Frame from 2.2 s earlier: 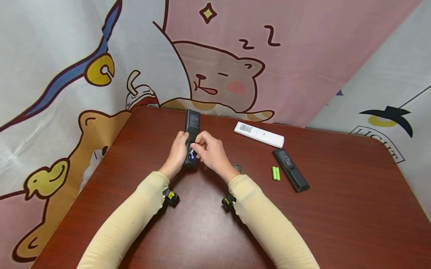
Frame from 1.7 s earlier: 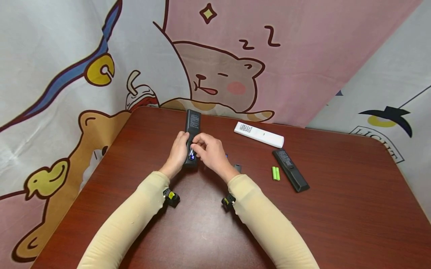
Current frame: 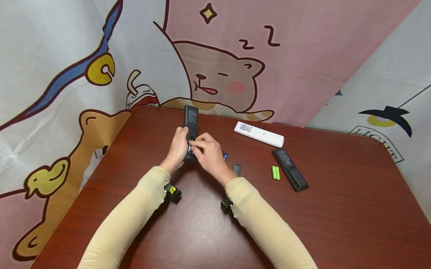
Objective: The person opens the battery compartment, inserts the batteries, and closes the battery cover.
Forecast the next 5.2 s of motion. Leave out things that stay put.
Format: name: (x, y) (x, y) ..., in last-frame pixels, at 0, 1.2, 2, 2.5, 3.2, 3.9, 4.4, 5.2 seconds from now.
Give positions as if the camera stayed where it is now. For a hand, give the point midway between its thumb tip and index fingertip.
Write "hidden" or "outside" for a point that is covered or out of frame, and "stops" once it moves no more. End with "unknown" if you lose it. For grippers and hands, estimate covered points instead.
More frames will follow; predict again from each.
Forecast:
right hand: (195, 144) (198, 145) (204, 145) (208, 145) (219, 148) (232, 152) (238, 155) (238, 164)

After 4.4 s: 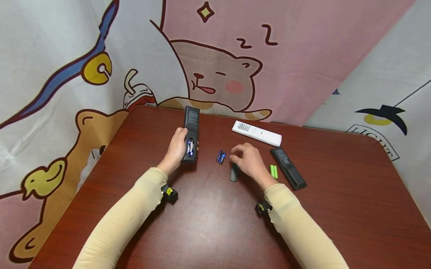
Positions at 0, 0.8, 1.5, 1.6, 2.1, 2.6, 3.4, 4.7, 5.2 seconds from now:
black battery cover: (234, 173) (234, 173) (233, 175) (233, 175) (232, 176) (232, 175) (230, 171) (224, 164) (221, 160)
right hand: (236, 155) (236, 163) (235, 165) (235, 166) (237, 167) (236, 165) (236, 160) (232, 154) (229, 152)

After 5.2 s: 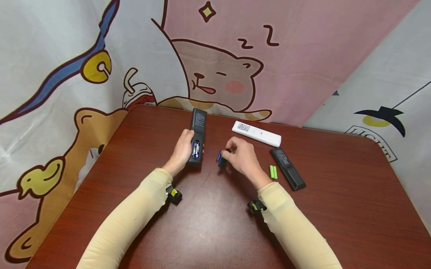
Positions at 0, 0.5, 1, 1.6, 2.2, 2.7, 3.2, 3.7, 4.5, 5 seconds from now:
black battery cover: (223, 161) (218, 158) (214, 156) (207, 155) (204, 154) stops
left hand: (198, 134) (198, 134) (201, 134) (203, 134) (205, 134) (205, 134) (204, 135) (206, 134) stops
right hand: (229, 152) (225, 149) (221, 146) (216, 145) (213, 145) (210, 145) (209, 143) (209, 143) (212, 145) (212, 146)

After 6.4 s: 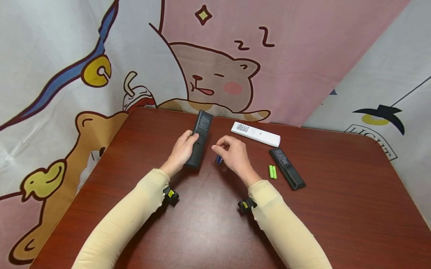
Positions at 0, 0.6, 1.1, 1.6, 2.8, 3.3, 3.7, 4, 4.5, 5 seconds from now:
black remote control: (199, 139) (193, 140) (186, 141) (180, 143) (172, 146) stops
black battery cover: (195, 155) (187, 154) (180, 155) (174, 155) hidden hidden hidden hidden hidden hidden
left hand: (202, 136) (195, 136) (187, 138) (182, 140) (173, 144) (172, 143) (172, 142) (173, 141) (178, 139) (184, 139)
right hand: (220, 147) (227, 148) (233, 149) (237, 150) (252, 153) (266, 153) (276, 153) (282, 154) (290, 158) (291, 162)

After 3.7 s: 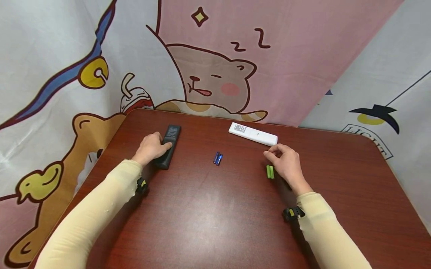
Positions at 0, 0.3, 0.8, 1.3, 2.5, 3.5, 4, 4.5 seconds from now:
black remote control: (285, 168) (285, 168) (285, 168) (282, 167) (283, 168) (284, 163) (283, 157) (275, 156)
black battery cover: hidden hidden hidden hidden hidden (285, 172) (280, 167) (274, 166)
left hand: (169, 143) (171, 141) (176, 140) (182, 140) (194, 143) (200, 144) (209, 146) (223, 148)
right hand: (273, 153) (279, 154) (287, 158) (288, 162) (288, 164) (285, 153) (282, 146) (281, 142)

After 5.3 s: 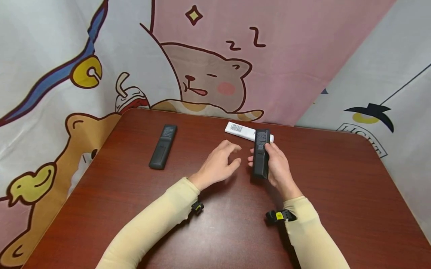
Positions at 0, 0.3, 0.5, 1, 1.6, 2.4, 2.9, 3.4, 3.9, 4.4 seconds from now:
black battery cover: (259, 165) (257, 165) (257, 164) (256, 164) (253, 165) (241, 161) (230, 156) (208, 150) (200, 154) (198, 156)
left hand: (246, 154) (255, 156) (259, 156) (260, 157) (258, 158) (243, 151) (232, 147) (211, 141) (204, 145) (202, 148)
right hand: (268, 142) (266, 142) (264, 141) (262, 142) (259, 143) (258, 143) (261, 141) (261, 141) (264, 142) (267, 143)

